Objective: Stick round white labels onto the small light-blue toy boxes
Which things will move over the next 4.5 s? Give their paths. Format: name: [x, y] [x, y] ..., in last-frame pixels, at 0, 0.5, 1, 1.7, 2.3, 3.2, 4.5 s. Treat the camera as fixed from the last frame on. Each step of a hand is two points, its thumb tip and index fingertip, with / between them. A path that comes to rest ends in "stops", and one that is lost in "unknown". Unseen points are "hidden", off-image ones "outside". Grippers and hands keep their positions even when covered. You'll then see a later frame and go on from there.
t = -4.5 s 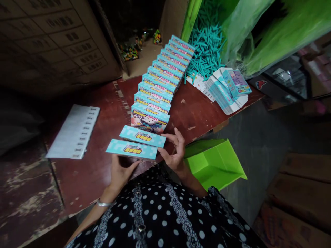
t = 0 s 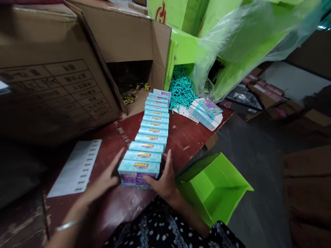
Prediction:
light-blue toy box: [139, 174] [140, 173] [142, 175] [142, 174] [141, 174] [138, 183] [133, 191]
left hand: [118, 170]/[122, 147] [136, 179]/[132, 165] [131, 182]/[134, 167] [136, 187]/[131, 170] [135, 187]/[131, 170] [133, 192]/[129, 178] unknown
right hand: [143, 178]/[172, 151] [143, 121]/[150, 103] [135, 147]/[139, 123] [140, 161]/[142, 163] [137, 162]/[141, 166] [137, 183]/[139, 163] [155, 174]/[158, 162]

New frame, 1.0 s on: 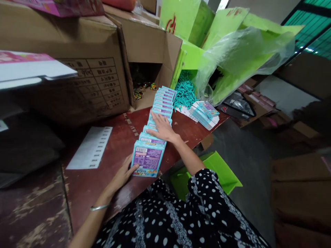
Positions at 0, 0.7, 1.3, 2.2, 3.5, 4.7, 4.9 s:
white label sheet: [92, 147] [92, 147] [92, 147] [92, 147] hidden [114, 175] [118, 171]
left hand: [138, 163]/[140, 153] [142, 168]/[138, 155] [141, 168]/[138, 155] [140, 171]/[136, 161] unknown
right hand: [145, 133]/[149, 114] [151, 142]/[152, 145] [148, 143]/[150, 147] [147, 159]/[150, 144] [163, 153]/[165, 144] [141, 186]/[143, 170] [140, 183]/[142, 164]

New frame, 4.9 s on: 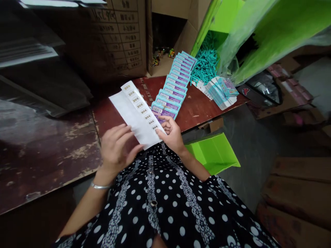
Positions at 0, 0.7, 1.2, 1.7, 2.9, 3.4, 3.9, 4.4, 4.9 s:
white label sheet: [138, 116] [117, 138] [130, 135] [139, 137] [145, 124] [145, 123] [147, 114] stops
left hand: [143, 145]/[136, 133] [105, 132]/[104, 134] [117, 137]/[113, 132] [123, 136]/[119, 134] [137, 124]/[133, 124] [135, 122]/[132, 122] [138, 119]/[135, 119] [141, 118]/[138, 120] [141, 117]/[138, 119]
right hand: [154, 130]/[157, 118] [153, 127]/[154, 113] [158, 133]/[159, 123] [159, 133]/[160, 129] [169, 100]/[171, 103] [170, 103]/[168, 98] [164, 111]/[165, 115] [171, 92]/[172, 94] [167, 101]/[167, 103]

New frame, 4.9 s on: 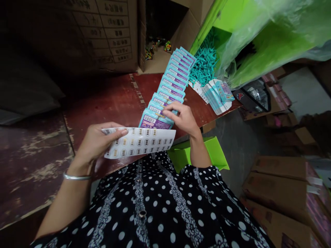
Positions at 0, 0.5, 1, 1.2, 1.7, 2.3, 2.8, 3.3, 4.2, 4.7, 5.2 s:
white label sheet: [139, 141] [145, 141] [144, 140] [145, 139] [150, 138] [151, 137] [154, 134] [155, 136] [160, 132] [160, 131] [153, 81]
left hand: [129, 132]/[125, 131] [134, 129]/[129, 128] [135, 129]/[130, 129] [135, 128]/[131, 128] [139, 127]/[136, 127] [141, 126]/[137, 128] [144, 124]/[140, 125] [148, 124]/[144, 126] [150, 123]/[144, 124] [149, 111]/[143, 114] unknown
right hand: [162, 112]/[162, 113] [165, 110]/[166, 114] [171, 94]/[173, 95] [173, 97]/[173, 88] [156, 124]/[159, 128] [172, 88]/[175, 89] [160, 114]/[161, 116] [176, 79]/[178, 85] [166, 103]/[166, 105] [166, 110]/[165, 113] [178, 73]/[181, 76]

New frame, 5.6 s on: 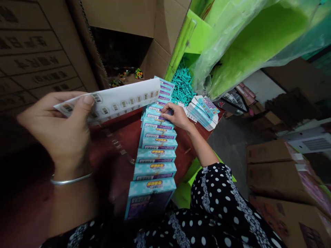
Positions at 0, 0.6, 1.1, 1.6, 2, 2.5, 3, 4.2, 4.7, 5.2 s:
white label sheet: [114, 102] [123, 108] [122, 106] [109, 93] [120, 93] [130, 105] [107, 86] [122, 102] [125, 102] [83, 85]
left hand: [91, 100]/[86, 93] [113, 101]/[114, 96] [103, 98]/[101, 92] [86, 93]/[85, 88] [99, 95]/[100, 89] [115, 98]/[125, 97] [36, 79]/[70, 77] [77, 86]/[112, 101] [64, 83]/[92, 90] outside/[39, 74]
right hand: [161, 116]/[163, 113] [114, 95]/[117, 96] [132, 101]/[126, 102] [159, 104]/[163, 106] [162, 107]/[160, 101] [117, 94]/[119, 91] [163, 79]/[164, 82] [94, 93]/[95, 91] [119, 92]/[116, 90] [161, 90]/[165, 92]

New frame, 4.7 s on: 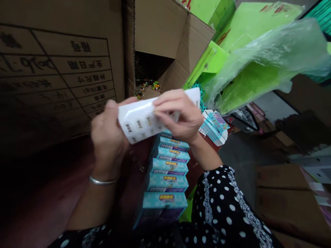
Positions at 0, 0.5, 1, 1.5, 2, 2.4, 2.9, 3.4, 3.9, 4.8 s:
white label sheet: [155, 116] [124, 99] [125, 100] [124, 100] [123, 99] [124, 100] [125, 100] [123, 100] [122, 99] [125, 149]
left hand: [110, 97]/[129, 103] [53, 91]/[94, 89] [62, 90]/[97, 90] [60, 90]/[97, 89] [62, 94]/[96, 90] [66, 93]/[97, 90] [68, 93]/[98, 90] [66, 92]/[96, 90] [63, 91]/[94, 90] [96, 145]/[77, 136]
right hand: [157, 110]/[152, 106] [177, 104]/[180, 106] [174, 104]/[177, 106] [173, 108]/[176, 106] [174, 109]/[177, 106] [174, 110]/[177, 107] [173, 108]/[168, 104] [172, 108]/[169, 103] [171, 109]/[172, 105] [231, 139]/[226, 132]

